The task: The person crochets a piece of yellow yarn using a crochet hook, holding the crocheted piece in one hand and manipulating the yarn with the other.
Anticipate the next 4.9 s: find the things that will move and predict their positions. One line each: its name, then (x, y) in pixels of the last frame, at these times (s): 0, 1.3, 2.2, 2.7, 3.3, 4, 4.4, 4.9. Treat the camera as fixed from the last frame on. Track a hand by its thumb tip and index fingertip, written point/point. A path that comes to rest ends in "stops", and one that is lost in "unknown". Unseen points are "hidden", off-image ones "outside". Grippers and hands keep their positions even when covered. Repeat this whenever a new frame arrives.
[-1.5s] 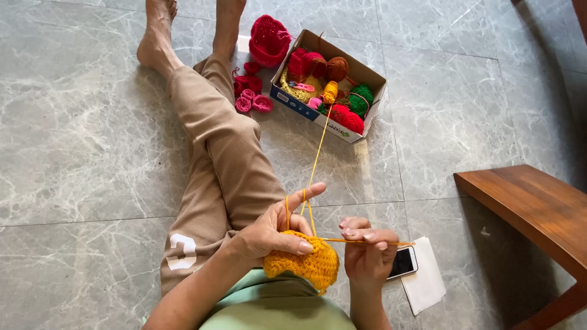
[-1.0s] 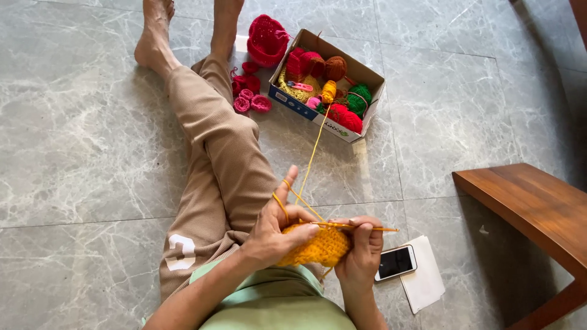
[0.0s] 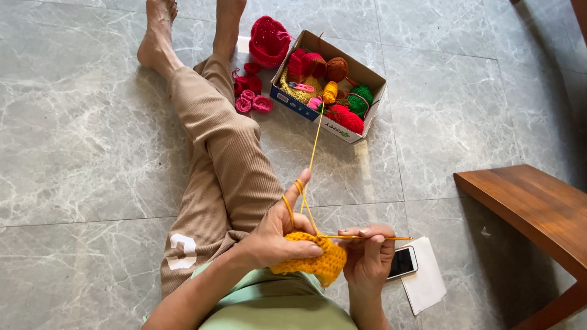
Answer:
yellow crocheted piece: (315, 258) (315, 250) (316, 242) (313, 248) (310, 243) (307, 247) (308, 251) (322, 261)
orange crochet hook: (363, 237) (346, 230) (359, 248) (352, 255) (344, 245) (361, 244) (338, 236) (376, 246)
left hand: (314, 253)/(307, 175) (311, 242)/(314, 189) (305, 238)/(311, 194) (306, 238)/(311, 197) (318, 245)/(322, 193) (304, 235)/(304, 214) (317, 246)/(312, 180) (284, 230)/(276, 241)
right hand: (380, 240)/(367, 235) (358, 235)/(349, 227) (358, 248)/(355, 244) (352, 260)/(353, 254) (339, 243)/(339, 237) (367, 245)/(361, 239) (347, 238)/(337, 235) (395, 244)/(380, 242)

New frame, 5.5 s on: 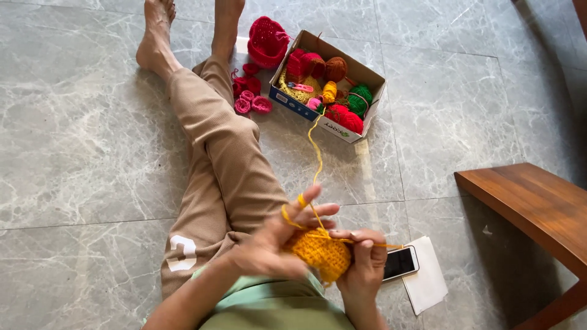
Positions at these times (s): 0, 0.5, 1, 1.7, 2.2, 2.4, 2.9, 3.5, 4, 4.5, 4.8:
yellow crocheted piece: (321, 253) (300, 224) (299, 255) (320, 252) (304, 242) (313, 254) (313, 255) (317, 258) (302, 237) (315, 241) (315, 248)
orange crochet hook: (356, 241) (335, 258) (359, 254) (354, 235) (338, 247) (353, 235) (363, 239) (364, 244) (338, 254) (343, 260) (353, 278)
left hand: (302, 278)/(318, 192) (317, 253)/(309, 187) (299, 250)/(312, 202) (318, 251)/(327, 203) (319, 244)/(321, 198) (314, 254)/(327, 212) (300, 247)/(318, 222) (305, 250)/(321, 228) (315, 247)/(312, 244) (310, 224)/(308, 185) (308, 223)/(302, 234)
right hand: (370, 244)/(356, 238) (321, 260)/(327, 254) (363, 261)/(356, 251) (365, 237)/(355, 233) (336, 246)/(337, 245) (360, 233)/(353, 229) (369, 237)/(361, 236) (366, 241)/(359, 243) (328, 250)/(330, 246) (337, 264)/(341, 259) (348, 282)/(349, 270)

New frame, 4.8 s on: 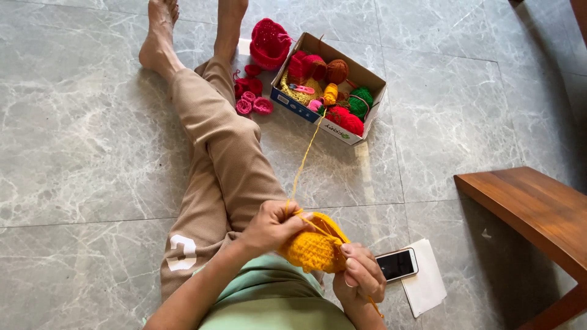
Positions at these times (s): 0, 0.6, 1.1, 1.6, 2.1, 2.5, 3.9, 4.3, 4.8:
yellow crocheted piece: (316, 246) (323, 230) (320, 250) (319, 253) (311, 253) (305, 249) (317, 249) (311, 237) (315, 255)
orange crochet hook: (354, 275) (343, 254) (364, 241) (347, 247) (356, 254) (366, 245) (348, 233) (348, 244) (360, 234)
left hand: (309, 220)/(303, 231) (320, 235)/(323, 196) (308, 231)/(307, 226) (321, 243)/(293, 177) (310, 249)/(303, 181) (306, 240)/(311, 192) (315, 250)/(322, 194) (313, 243)/(320, 199) (306, 248)/(318, 215)
right hand: (349, 280)/(349, 268) (337, 255)/(341, 251) (381, 245)/(368, 240) (342, 245)/(340, 240) (356, 257)/(352, 246) (378, 249)/(367, 242) (360, 232)/(350, 231) (345, 246)/(346, 245) (375, 234)/(361, 231)

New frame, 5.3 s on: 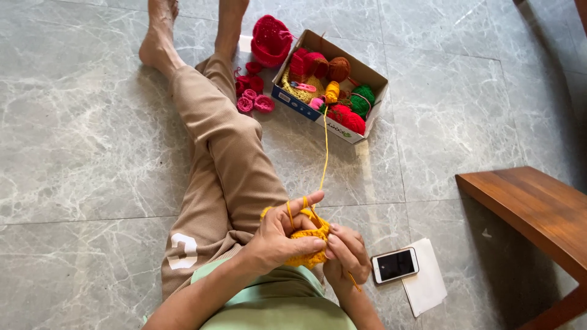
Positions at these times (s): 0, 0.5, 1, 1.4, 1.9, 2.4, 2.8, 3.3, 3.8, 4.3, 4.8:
yellow crocheted piece: (303, 240) (309, 249) (307, 249) (303, 226) (302, 245) (299, 233) (304, 249) (309, 257) (311, 241) (314, 254) (304, 235)
orange crochet hook: (336, 248) (349, 251) (340, 234) (338, 257) (366, 242) (335, 243) (362, 242) (334, 236) (349, 240) (354, 230) (328, 246)
left hand: (317, 246)/(322, 198) (313, 247)/(324, 206) (318, 248)/(317, 187) (319, 247)/(311, 180) (304, 240)/(316, 205) (322, 241)/(315, 185) (303, 245)/(319, 201) (316, 256)/(335, 214) (310, 242)/(317, 196) (306, 244)/(320, 211) (312, 236)/(318, 192)
right hand: (327, 246)/(329, 241) (348, 256)/(345, 245) (346, 238)/(336, 232) (325, 250)/(330, 247) (378, 243)/(367, 239) (328, 243)/(330, 243) (372, 246)/(361, 238) (349, 235)/(336, 234) (342, 239)/(339, 231) (371, 230)/(356, 227) (319, 243)/(323, 241)

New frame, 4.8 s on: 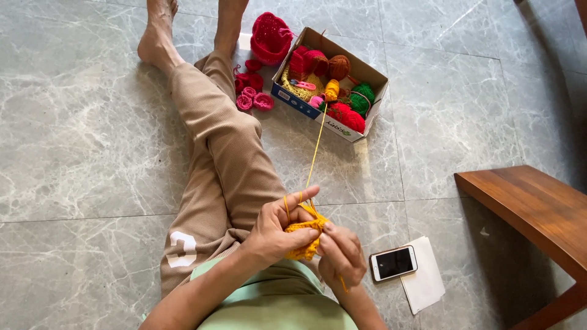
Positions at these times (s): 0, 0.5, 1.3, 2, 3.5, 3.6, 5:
yellow crocheted piece: (305, 235) (312, 248) (301, 232) (306, 247) (307, 244) (307, 249) (314, 255)
orange crochet hook: (328, 246) (362, 240) (334, 245) (337, 240) (338, 242) (350, 241) (363, 237)
left hand: (312, 235)/(318, 192) (303, 240)/(290, 231) (314, 242)/(305, 180) (317, 244)/(302, 179) (317, 246)/(318, 188) (310, 240)/(312, 185) (306, 243)/(318, 199)
right hand: (319, 243)/(323, 240) (377, 239)/(366, 238) (326, 243)/(328, 243) (334, 239)/(335, 237) (336, 250)/(336, 245) (355, 249)/(351, 240) (377, 239)/(363, 235)

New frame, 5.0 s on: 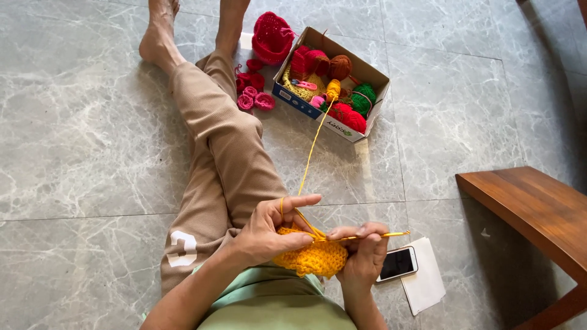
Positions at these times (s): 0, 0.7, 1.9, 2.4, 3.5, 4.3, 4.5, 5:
yellow crocheted piece: (315, 256) (310, 250) (305, 252) (305, 234) (312, 228) (309, 241) (308, 235) (312, 243)
orange crochet hook: (363, 237) (354, 251) (370, 242) (341, 237) (343, 239) (345, 249) (335, 243) (354, 239)
left hand: (306, 243)/(318, 199) (312, 246)/(322, 197) (303, 240)/(316, 208) (324, 240)/(315, 182) (311, 238)/(313, 183) (310, 237)/(313, 192) (313, 237)/(312, 182) (309, 234)/(315, 198)
right hand: (377, 240)/(363, 236) (351, 251)/(353, 248) (385, 245)/(373, 240) (336, 238)/(337, 237) (341, 238)/(340, 239) (344, 251)/(340, 248) (330, 246)/(332, 245) (363, 244)/(356, 237)

